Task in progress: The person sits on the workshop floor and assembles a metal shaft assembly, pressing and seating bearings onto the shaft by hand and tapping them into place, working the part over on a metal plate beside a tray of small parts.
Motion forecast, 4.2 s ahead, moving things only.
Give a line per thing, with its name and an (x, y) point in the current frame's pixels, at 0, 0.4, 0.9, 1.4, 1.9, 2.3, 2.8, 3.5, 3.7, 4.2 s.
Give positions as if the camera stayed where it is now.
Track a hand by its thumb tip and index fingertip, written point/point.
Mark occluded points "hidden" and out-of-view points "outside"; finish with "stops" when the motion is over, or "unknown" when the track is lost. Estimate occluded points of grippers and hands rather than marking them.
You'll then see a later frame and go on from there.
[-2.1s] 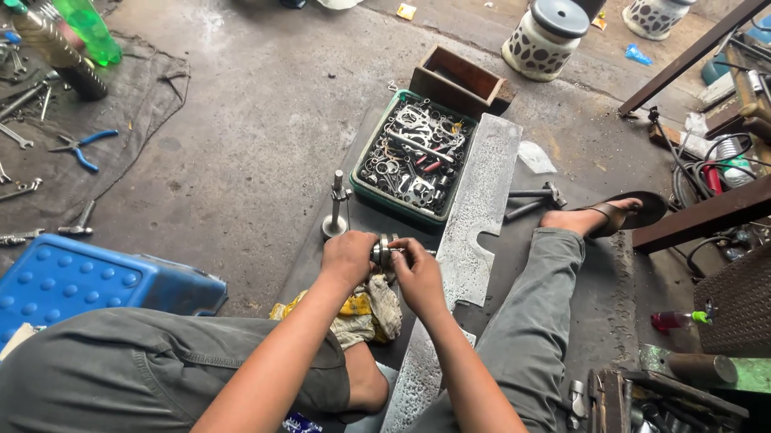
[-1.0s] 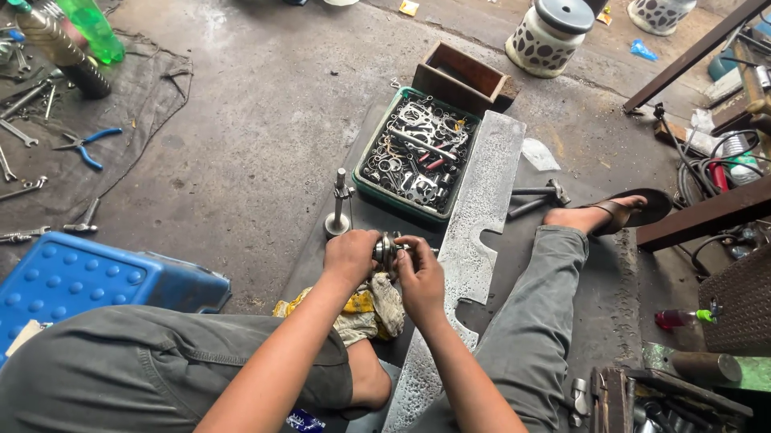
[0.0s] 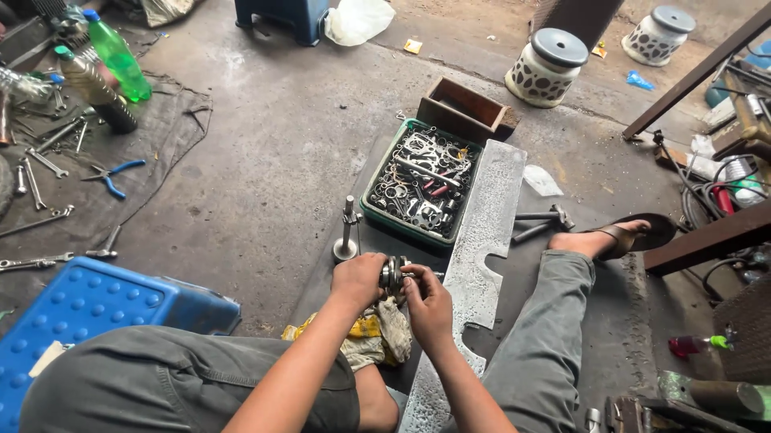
left hand: (381, 290)/(382, 264) (377, 287)/(380, 272) (375, 286)/(379, 274) (375, 281)/(380, 270) (375, 281)/(380, 269) (376, 275)/(381, 267) (376, 275)/(380, 270) (378, 287)/(381, 268) stops

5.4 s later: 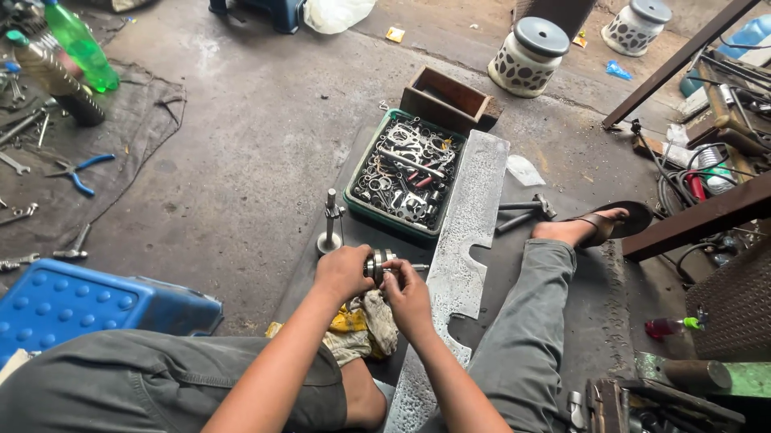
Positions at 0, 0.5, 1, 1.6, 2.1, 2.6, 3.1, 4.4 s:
left hand: (372, 280)/(367, 257) (368, 281)/(369, 257) (367, 282)/(367, 255) (374, 291)/(372, 241) (363, 273)/(362, 267) (367, 281)/(365, 270) (365, 276)/(365, 267) (367, 279)/(368, 261)

